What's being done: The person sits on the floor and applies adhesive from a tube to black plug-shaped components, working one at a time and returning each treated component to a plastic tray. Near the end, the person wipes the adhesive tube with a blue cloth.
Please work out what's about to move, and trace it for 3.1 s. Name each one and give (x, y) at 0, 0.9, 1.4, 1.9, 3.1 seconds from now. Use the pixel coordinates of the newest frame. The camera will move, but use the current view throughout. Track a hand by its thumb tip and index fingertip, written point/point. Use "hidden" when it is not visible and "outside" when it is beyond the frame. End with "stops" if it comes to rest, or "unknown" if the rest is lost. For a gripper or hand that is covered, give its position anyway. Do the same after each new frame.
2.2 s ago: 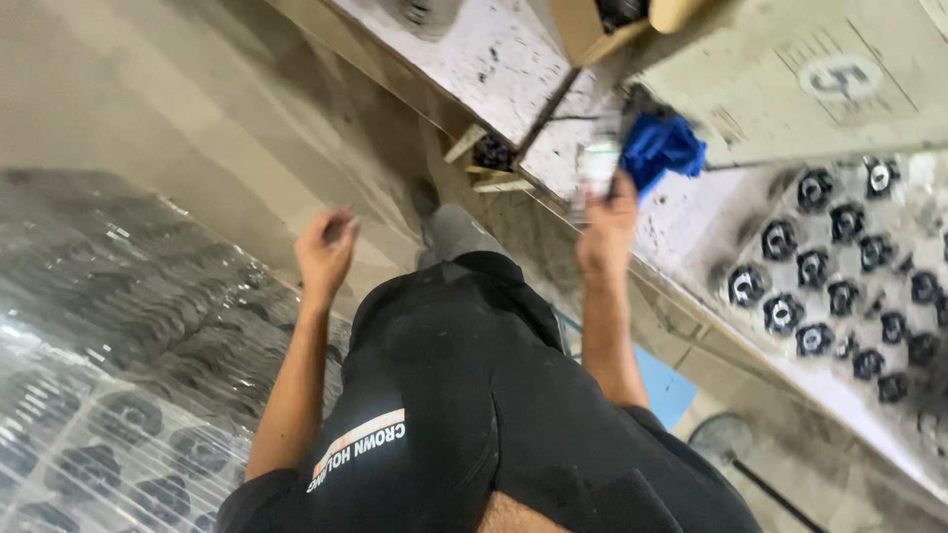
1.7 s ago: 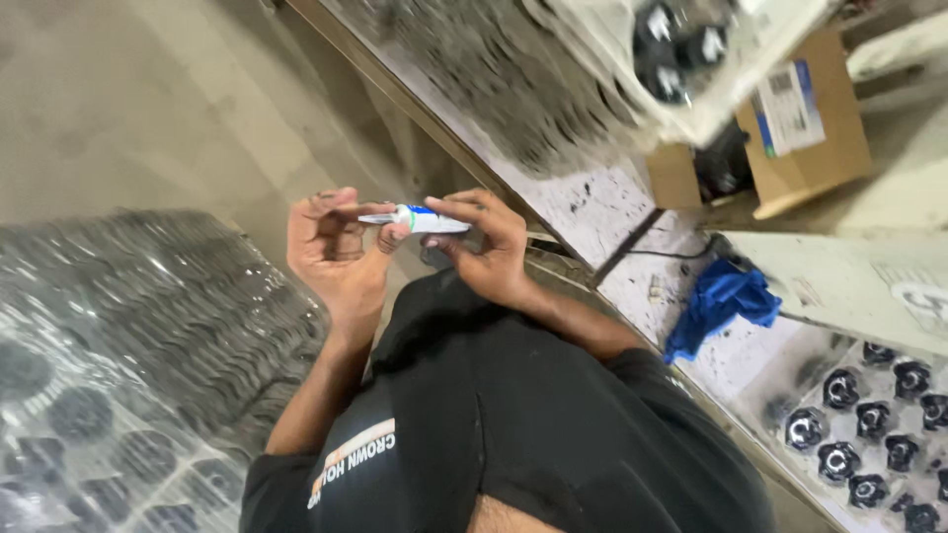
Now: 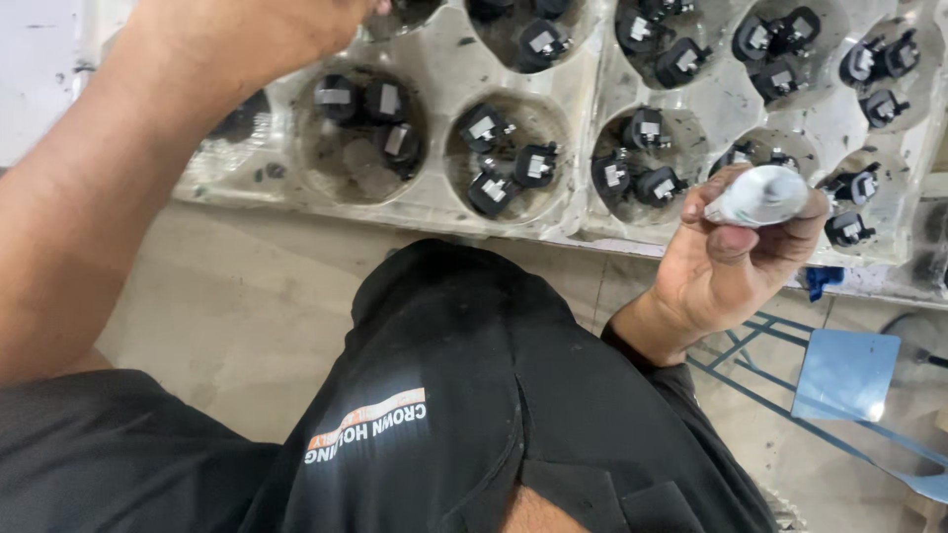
white and blue adhesive tube: (760, 197) (512, 253) (473, 240) (466, 238) (466, 232)
black plug-shaped component: hidden (302, 161) (330, 160) (348, 163) (329, 148)
right hand: (736, 245)/(782, 202) (511, 274)/(575, 267) (467, 268)/(519, 276) (469, 254)/(511, 276) (475, 256)/(515, 278)

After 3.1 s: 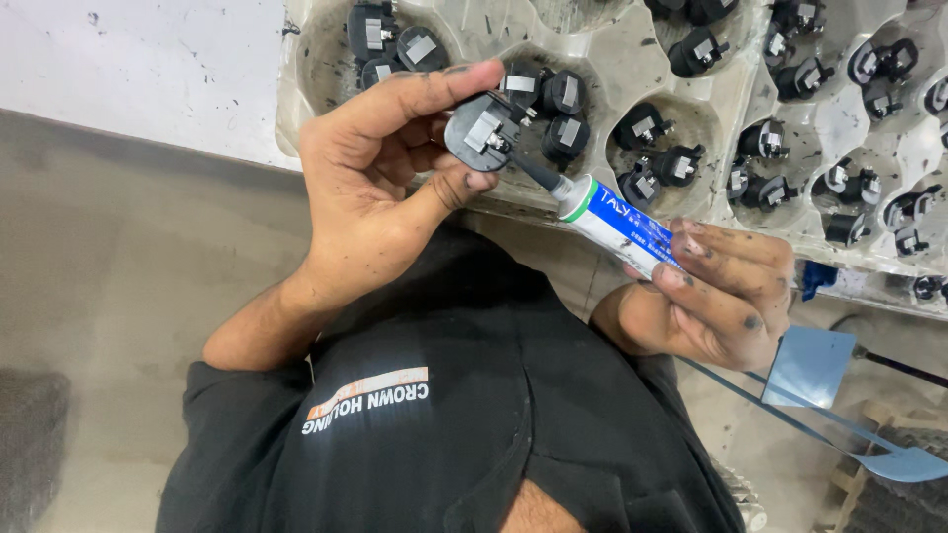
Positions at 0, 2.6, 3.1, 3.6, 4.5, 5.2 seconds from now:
white and blue adhesive tube: (616, 227) (747, 237) (731, 226) (704, 224) (606, 247) (605, 255)
black plug-shaped component: (481, 133) (552, 6) stops
black plug-shaped component: hidden hidden hidden outside (471, 165) (484, 166)
right hand: (623, 250)/(668, 273) (746, 267)/(789, 279) (733, 263)/(777, 274) (707, 268)/(763, 260) (615, 272)/(654, 291) (627, 318)/(644, 303)

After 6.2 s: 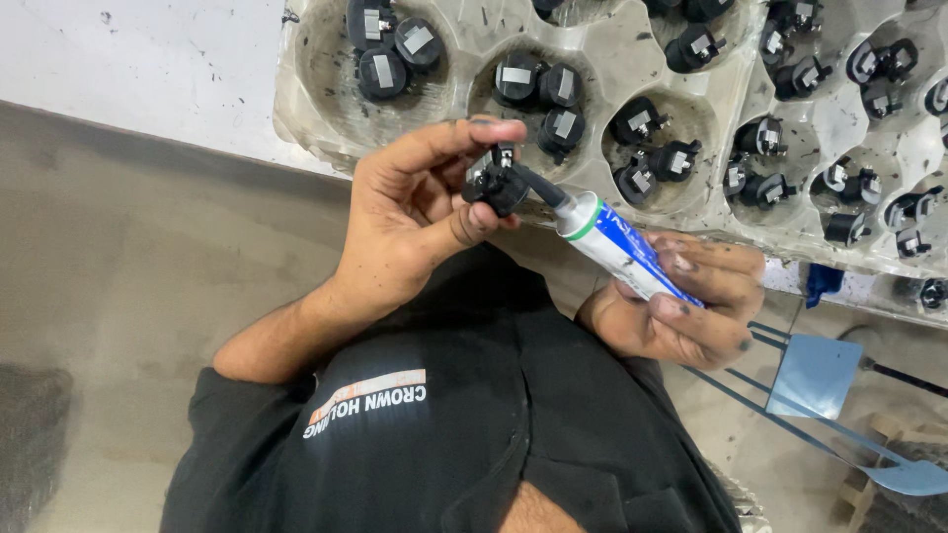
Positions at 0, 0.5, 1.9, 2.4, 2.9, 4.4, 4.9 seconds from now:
white and blue adhesive tube: (616, 247) (611, 234) (761, 262) (750, 249) (742, 264) (646, 254) (645, 255)
right hand: (625, 269)/(659, 294) (620, 245)/(657, 283) (763, 294)/(790, 318) (757, 288)/(784, 305) (747, 290)/(776, 305) (658, 309)/(690, 306) (657, 298)/(689, 309)

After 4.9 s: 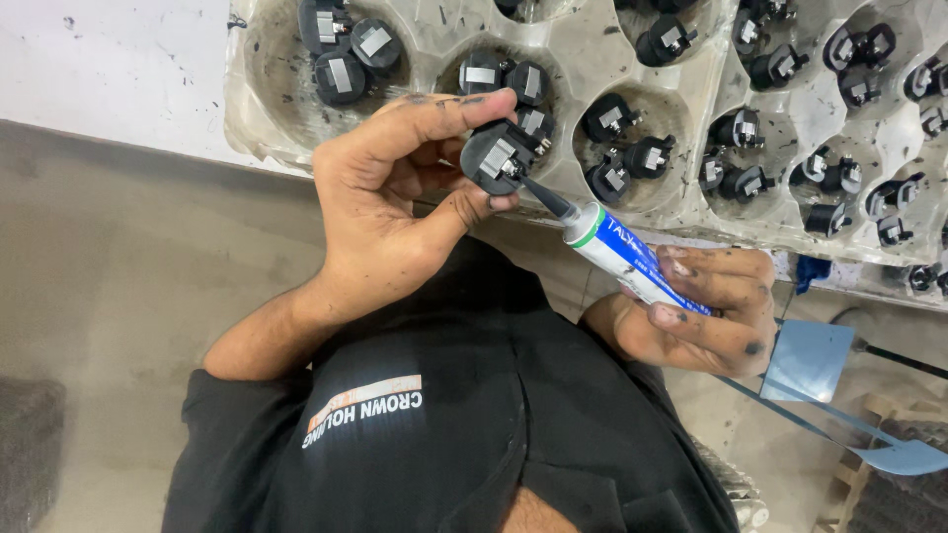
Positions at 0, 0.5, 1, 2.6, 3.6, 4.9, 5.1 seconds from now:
white and blue adhesive tube: (621, 255) (637, 267) (623, 256) (734, 259) (699, 254) (607, 273) (608, 271)
black plug-shaped component: (498, 158) (521, 201) (512, 192) hidden hidden hidden hidden
black plug-shaped component: (481, 76) (481, 76) (481, 76) hidden (469, 180) (488, 187) (488, 182)
left hand: (494, 185)/(496, 112) (508, 233)/(513, 165) (489, 221)/(505, 170) (482, 98)/(502, 50) (518, 190)/(486, 137) (485, 204)/(490, 138) (486, 204)/(491, 128)
right hand: (633, 298)/(667, 308) (661, 302)/(690, 324) (650, 285)/(667, 308) (737, 296)/(773, 323) (684, 279)/(745, 282) (637, 317)/(643, 325) (627, 327)/(643, 325)

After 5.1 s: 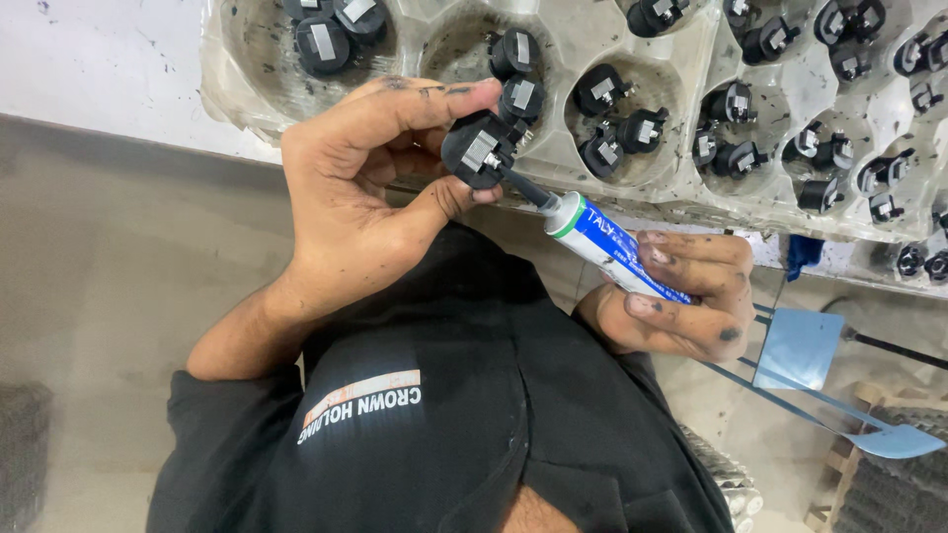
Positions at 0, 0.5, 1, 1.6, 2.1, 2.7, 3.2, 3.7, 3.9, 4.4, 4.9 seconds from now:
white and blue adhesive tube: (603, 246) (617, 245) (620, 232) (617, 230) (715, 219) (721, 222) (773, 249) (608, 228) (596, 235) stops
black plug-shaped component: (478, 151) (481, 152) (504, 168) (493, 168) (458, 69) hidden hidden (445, 71) stops
black plug-shaped component: (521, 99) (521, 99) (521, 99) (521, 99) (521, 99) (513, 106) (504, 113) (453, 164) (438, 150) (453, 149) (468, 155)
left hand: (477, 178)/(481, 94) (491, 190)/(480, 103) (485, 205)/(497, 143) (475, 198)/(495, 139) (448, 92)/(439, 39) (483, 128)/(499, 103) (484, 159)/(480, 104) (497, 187)/(460, 109) (494, 180)/(452, 86) (466, 165)/(443, 110) (477, 175)/(461, 115)
right hand: (623, 300)/(639, 301) (661, 290)/(663, 296) (663, 259)/(664, 283) (629, 258)/(676, 283) (720, 242)/(760, 286) (723, 247)/(762, 284) (766, 263)/(804, 291) (610, 237)/(673, 268) (605, 235)/(655, 275) (604, 266)/(643, 282) (634, 281)/(640, 284)

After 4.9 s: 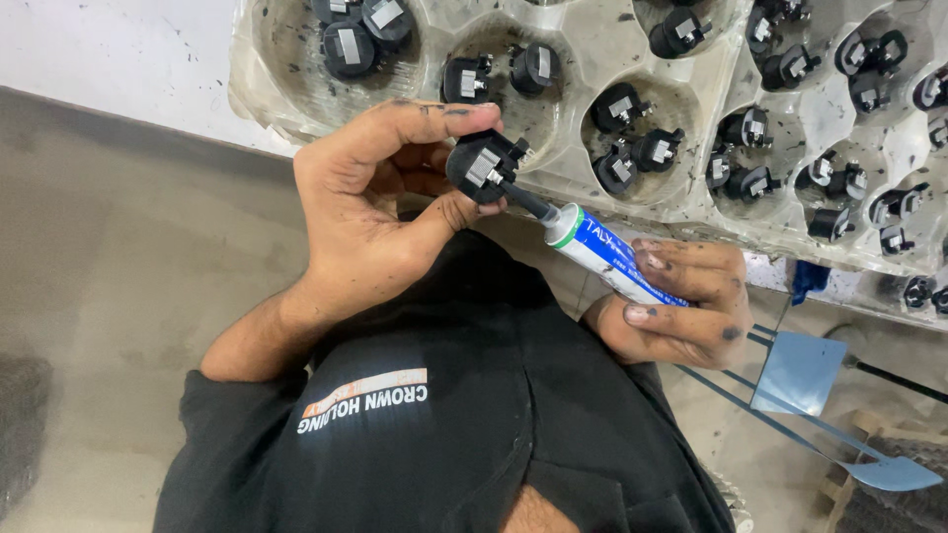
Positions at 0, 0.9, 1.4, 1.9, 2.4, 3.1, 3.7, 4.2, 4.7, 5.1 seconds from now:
white and blue adhesive tube: (601, 255) (617, 253) (609, 239) (675, 251) (695, 259) (709, 246) (653, 223) (601, 240) (592, 244) (595, 250)
black plug-shaped component: (483, 166) (502, 185) (500, 181) (496, 128) (522, 134) stops
black plug-shaped component: (535, 68) (535, 68) (535, 68) (535, 68) (535, 68) (501, 91) (463, 117) (459, 144) (465, 154) (462, 153)
left hand: (490, 185)/(479, 125) (499, 220)/(502, 147) (480, 216)/(492, 154) (490, 151)/(488, 83) (481, 139)/(527, 108) (534, 77)/(559, 23) (493, 147)/(429, 100) (472, 163)/(457, 105) (467, 175)/(457, 115) (465, 175)/(450, 114)
right hand: (639, 300)/(645, 303) (661, 284)/(663, 300) (628, 261)/(651, 295) (676, 264)/(724, 304) (697, 281)/(743, 320) (709, 264)/(746, 302) (643, 245)/(710, 263) (610, 247)/(650, 285) (586, 295)/(633, 295) (593, 310)/(642, 304)

